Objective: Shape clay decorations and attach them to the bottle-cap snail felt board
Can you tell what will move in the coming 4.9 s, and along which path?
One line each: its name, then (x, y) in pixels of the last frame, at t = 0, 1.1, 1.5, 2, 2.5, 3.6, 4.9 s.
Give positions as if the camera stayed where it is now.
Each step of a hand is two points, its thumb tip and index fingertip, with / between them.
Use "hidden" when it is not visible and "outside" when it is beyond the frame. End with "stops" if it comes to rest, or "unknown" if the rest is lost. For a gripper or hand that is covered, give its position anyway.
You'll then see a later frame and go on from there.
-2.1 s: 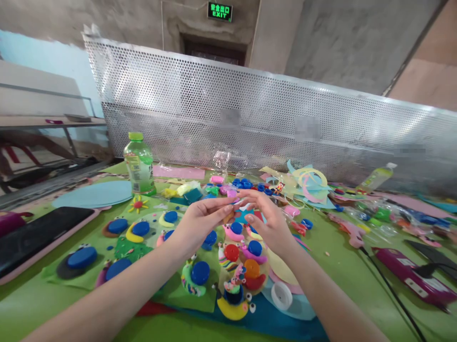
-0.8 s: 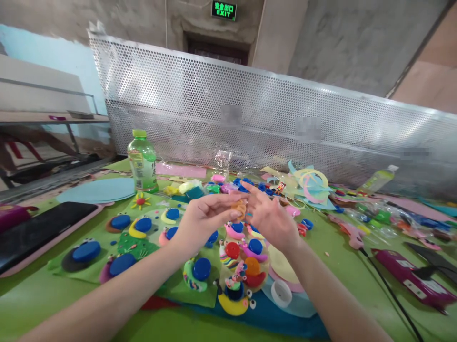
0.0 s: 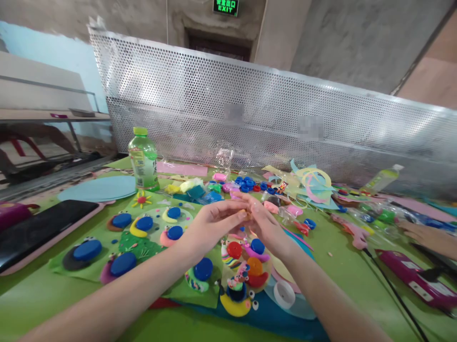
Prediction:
orange-brown clay piece: (248, 215) (243, 212) (241, 211) (240, 213) (249, 200) (256, 203) (258, 218)
left hand: (248, 215)/(251, 210) (248, 216)/(248, 222) (248, 217)/(246, 194) (242, 205)/(240, 194) (211, 186)/(234, 183) (244, 221)/(238, 175) (235, 207)/(262, 208)

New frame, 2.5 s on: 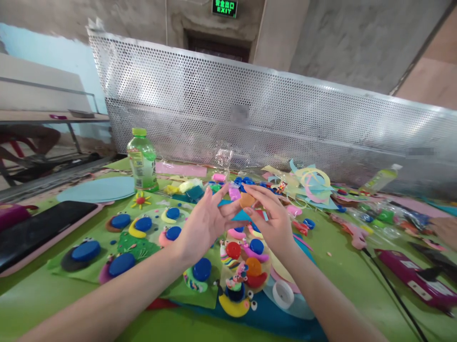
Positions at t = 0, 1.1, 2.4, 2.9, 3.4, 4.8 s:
orange-brown clay piece: (247, 200) (254, 203) (256, 218) (259, 207) (253, 212) (247, 204)
left hand: (209, 187)/(232, 183) (241, 221)/(235, 176) (232, 207)/(259, 208) (234, 197)/(255, 210) (220, 193)/(242, 193) (243, 200)/(252, 210)
right hand: (247, 205)/(244, 188) (251, 204)/(247, 199) (252, 221)/(264, 171) (250, 204)/(263, 174) (245, 207)/(261, 174) (230, 212)/(242, 185)

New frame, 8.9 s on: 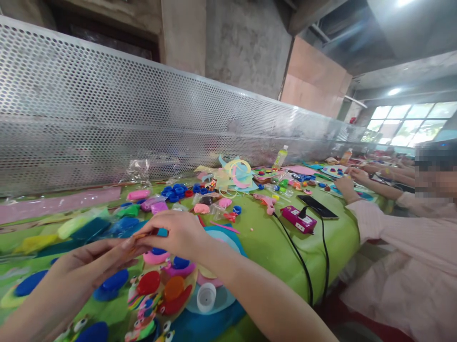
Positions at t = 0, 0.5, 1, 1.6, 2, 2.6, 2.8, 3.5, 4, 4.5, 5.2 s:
orange-brown clay piece: (137, 240) (140, 241) (134, 240) (130, 246) (124, 249) (140, 246) (121, 228) (125, 229) (143, 254) (135, 253) (143, 254)
left hand: (131, 240)/(136, 244) (139, 243)/(149, 236) (128, 241)/(139, 246) (134, 255)/(146, 248) unknown
right hand: (132, 240)/(134, 236) (133, 249)/(129, 229) (148, 223)/(142, 216) (123, 265)/(109, 238) (136, 238)/(125, 215) (137, 246)/(111, 238) (148, 222)/(147, 187) (154, 225)/(152, 187) (138, 252)/(110, 251) (132, 264)/(104, 250) (134, 272)/(122, 215)

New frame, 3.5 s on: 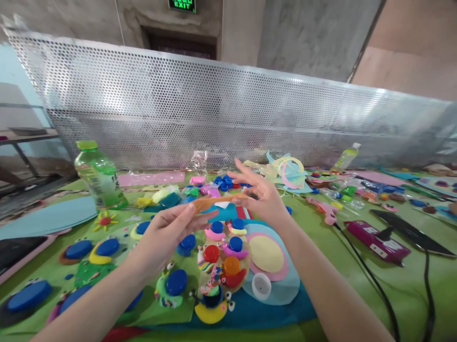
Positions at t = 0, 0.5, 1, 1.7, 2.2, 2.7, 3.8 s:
orange-brown clay piece: (207, 202) (218, 226) (212, 224) (217, 226) (179, 217) (202, 208) hidden
left hand: (200, 206)/(211, 209) (217, 222)/(221, 230) (222, 230)/(227, 233) (212, 217)/(224, 222) (190, 194)/(187, 225) (203, 205)/(210, 210) (179, 192)/(171, 233)
right hand: (226, 204)/(226, 171) (213, 223)/(200, 217) (208, 232)/(194, 215) (209, 238)/(203, 191) (214, 233)/(212, 184) (213, 232)/(206, 197) (268, 284)/(257, 260)

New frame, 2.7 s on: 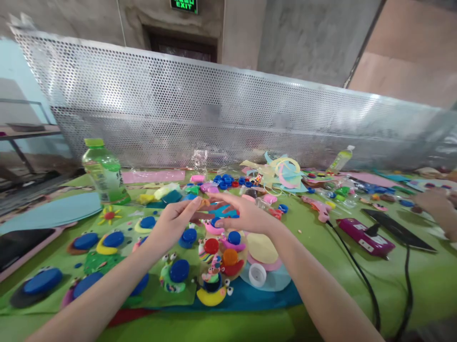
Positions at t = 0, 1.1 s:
left hand: (205, 200)/(211, 205) (184, 187)/(176, 224)
right hand: (214, 225)/(207, 193) (263, 272)/(254, 250)

